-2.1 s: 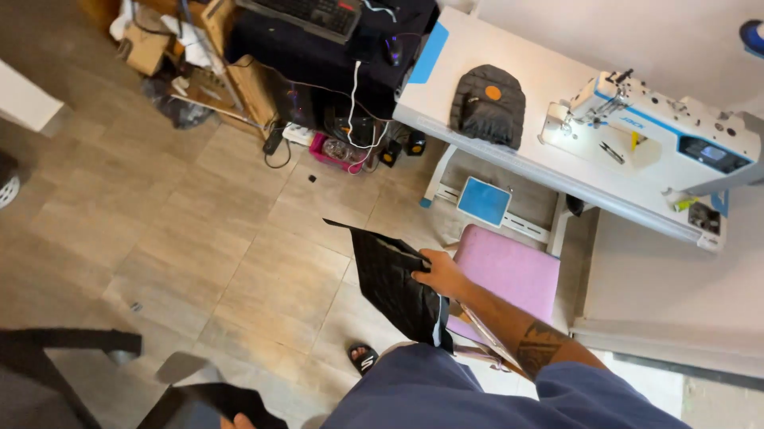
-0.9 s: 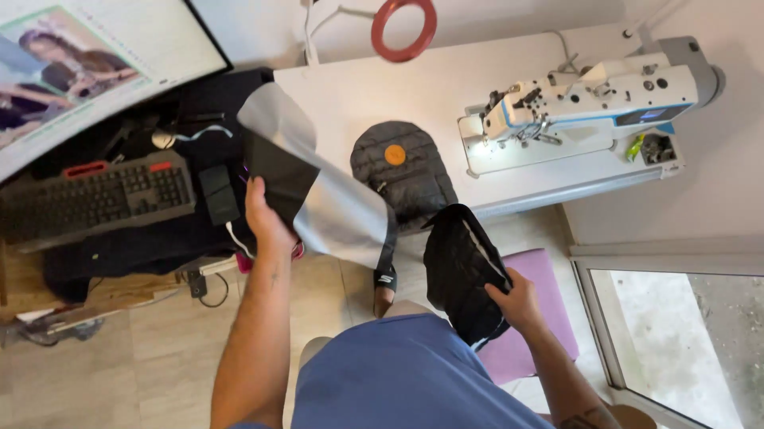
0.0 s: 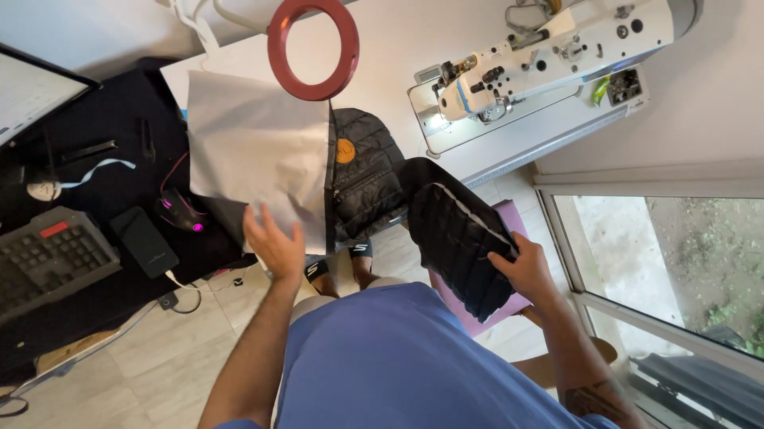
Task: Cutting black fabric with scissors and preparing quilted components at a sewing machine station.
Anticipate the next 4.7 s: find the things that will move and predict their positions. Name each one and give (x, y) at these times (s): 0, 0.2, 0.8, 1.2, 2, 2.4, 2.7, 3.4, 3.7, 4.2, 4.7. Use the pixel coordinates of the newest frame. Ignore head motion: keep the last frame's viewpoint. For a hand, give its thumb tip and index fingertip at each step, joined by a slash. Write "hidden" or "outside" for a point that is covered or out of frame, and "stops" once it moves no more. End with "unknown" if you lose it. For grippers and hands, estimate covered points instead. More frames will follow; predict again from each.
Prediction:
black quilted panel with orange patch: (364, 173) (368, 171) (387, 179) (390, 181) (283, 163) (262, 160) (296, 157) (326, 151) (329, 161) stops
plain black quilted panel with backing: (461, 244) (467, 242) (494, 255) (507, 269) (487, 267) (476, 272) (474, 278) (478, 274) (444, 274) (352, 415) outside
silver and black lining fabric: (259, 157) (259, 163) (259, 163) (259, 163) (259, 163) (264, 158) (292, 157) (320, 152) (327, 160) stops
left hand: (294, 222)/(264, 203) (357, 226)/(348, 195) (396, 205)/(401, 191) (405, 204)/(402, 208) (270, 182)/(276, 186) (265, 181)/(266, 181) (305, 178)/(305, 180) (293, 154)/(284, 150) (325, 247)/(307, 228) outside outside
right hand: (485, 250)/(501, 256) (488, 249)/(504, 252) (522, 283)/(542, 282) (527, 291)/(549, 293) (504, 278)/(523, 277) (498, 288)/(519, 285) (498, 295)/(517, 293) (503, 286)/(508, 283) (463, 306)/(459, 298) (398, 401)/(387, 402) outside

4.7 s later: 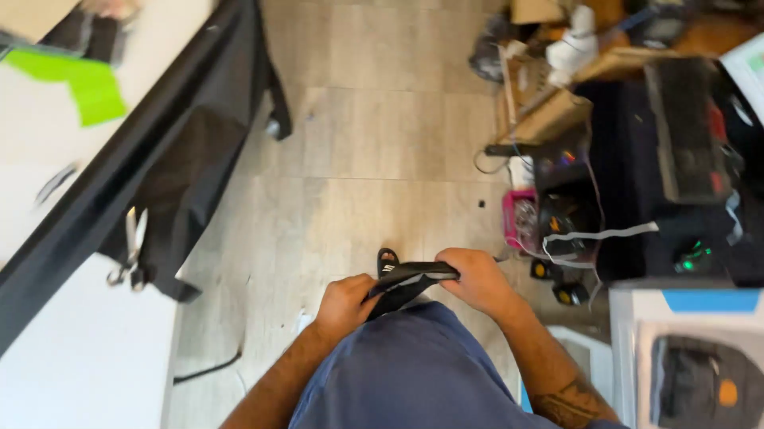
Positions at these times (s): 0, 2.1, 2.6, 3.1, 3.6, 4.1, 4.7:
light blue ribbon strip: (733, 217) (733, 217) (733, 217) (713, 220) hidden hidden (750, 397)
black thread snips: (726, 262) (726, 262) (726, 262) (726, 262) (715, 258) (732, 310) outside
thin dark fabric scrap: hidden (432, 381) (455, 377) (446, 386) (446, 386) hidden hidden
left hand: (380, 296)/(380, 286) (302, 220)/(300, 235) (644, 249)/(656, 248) (717, 237)/(718, 241) (704, 257)/(710, 249) (747, 311)/(744, 303) (749, 415)/(754, 410)
right hand: (439, 277)/(434, 263) (438, 397)/(433, 396) (503, 393)/(500, 392) (531, 363)/(526, 362) outside outside outside

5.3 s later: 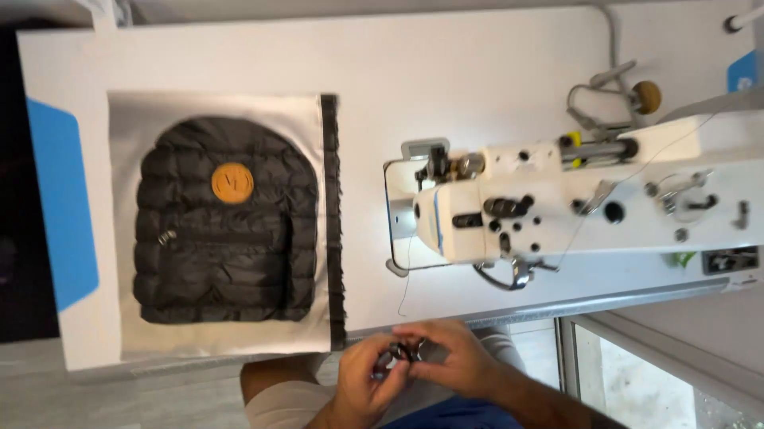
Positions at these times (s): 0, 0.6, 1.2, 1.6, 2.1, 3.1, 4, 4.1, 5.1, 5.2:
light blue ribbon strip: (388, 361) outside outside outside outside outside outside outside outside outside
black thread snips: (406, 352) outside outside outside outside outside outside outside (529, 388) (557, 396)
wooden chair with pink seat: (443, 400) (407, 381) stops
left hand: (406, 368)/(404, 352) outside/(405, 420) outside outside outside outside outside outside (506, 404)/(512, 414) (552, 389)/(555, 394)
right hand: (404, 375)/(395, 339) outside outside outside outside outside outside outside (530, 379)/(525, 372) (556, 392)/(550, 375)

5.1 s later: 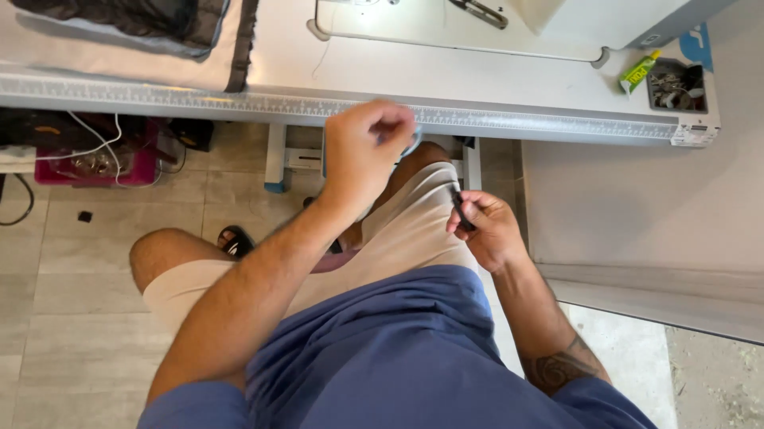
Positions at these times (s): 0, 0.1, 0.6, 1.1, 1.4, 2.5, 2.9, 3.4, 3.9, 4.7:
light blue ribbon strip: (411, 143) (474, 79) (510, 52) (514, 55) (514, 56) (504, 51) (496, 50) (484, 60) (477, 65) (692, 62)
black thread snips: (462, 211) (488, 197) (485, 118) (492, 99) (489, 102) (475, 110) (473, 111) (471, 112) (477, 112) (698, 88)
left hand: (415, 124)/(418, 121) (463, 71)/(464, 68) (489, 61)/(487, 52) (495, 69)/(495, 63) (490, 69)/(492, 65) (482, 69)/(493, 63) (479, 68)/(492, 67) (475, 72)/(489, 68) (462, 65)/(477, 60) (397, 139)/(394, 138)
right hand: (464, 204)/(460, 199) (489, 195)/(482, 178) (506, 101)/(468, 110) (513, 76)/(477, 97) (508, 79)/(475, 102) (491, 90)/(467, 115) (488, 90)/(467, 112) (485, 92)/(465, 116) (490, 92)/(467, 114) (671, 82)/(683, 83)

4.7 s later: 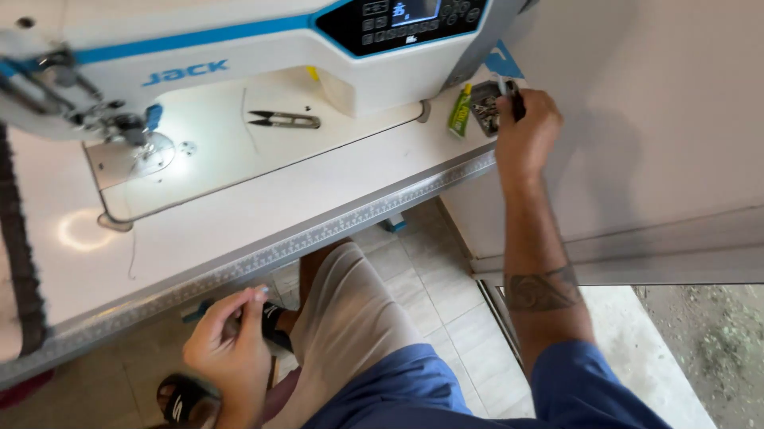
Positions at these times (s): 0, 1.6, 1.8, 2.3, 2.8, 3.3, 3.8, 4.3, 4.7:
light blue ribbon strip: (500, 81) (505, 113) stops
black thread snips: (516, 101) (412, 131) stops
right hand: (492, 103)/(502, 101) (250, 208)/(262, 210) (262, 202)/(268, 201) (249, 206)/(262, 210) (247, 224)/(246, 228) (240, 212)/(242, 211) (146, 222)/(123, 200) (188, 179)/(202, 165) (181, 167)/(192, 168)

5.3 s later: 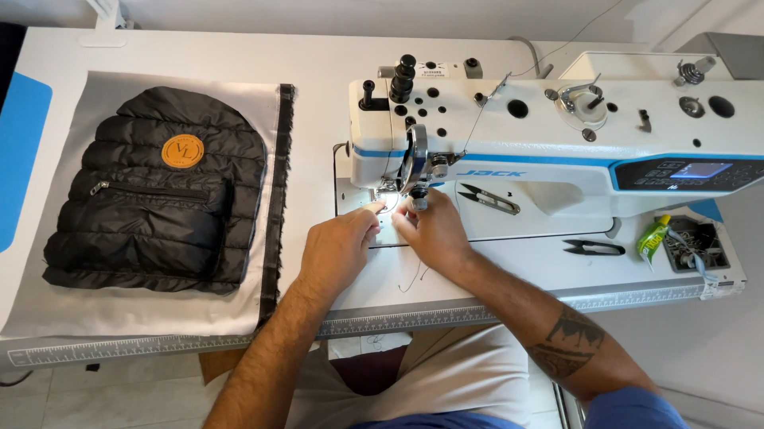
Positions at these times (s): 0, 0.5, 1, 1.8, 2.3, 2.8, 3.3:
black quilted panel with orange patch: (159, 192) (159, 192) (159, 192) (187, 210) (254, 241) (271, 258) (261, 248)
silver and black lining fabric: (155, 203) (155, 203) (155, 203) (189, 223) (254, 241) (273, 247) (264, 238)
silver thread snips with black blades: (491, 199) (491, 199) (491, 199) (491, 199) (485, 191) (367, 277) (367, 282)
left hand: (374, 230)/(376, 231) (363, 222)/(366, 221) (371, 235)/(372, 240) (321, 309)/(282, 281) (305, 228)/(288, 209) (314, 243)/(314, 237) (300, 230)/(302, 226)
right hand: (396, 213)/(404, 224) (413, 203)/(425, 215) (372, 245)/(372, 231) (449, 239)/(455, 236) (489, 197)/(489, 181) (377, 266)/(364, 268) (378, 272)/(368, 272)

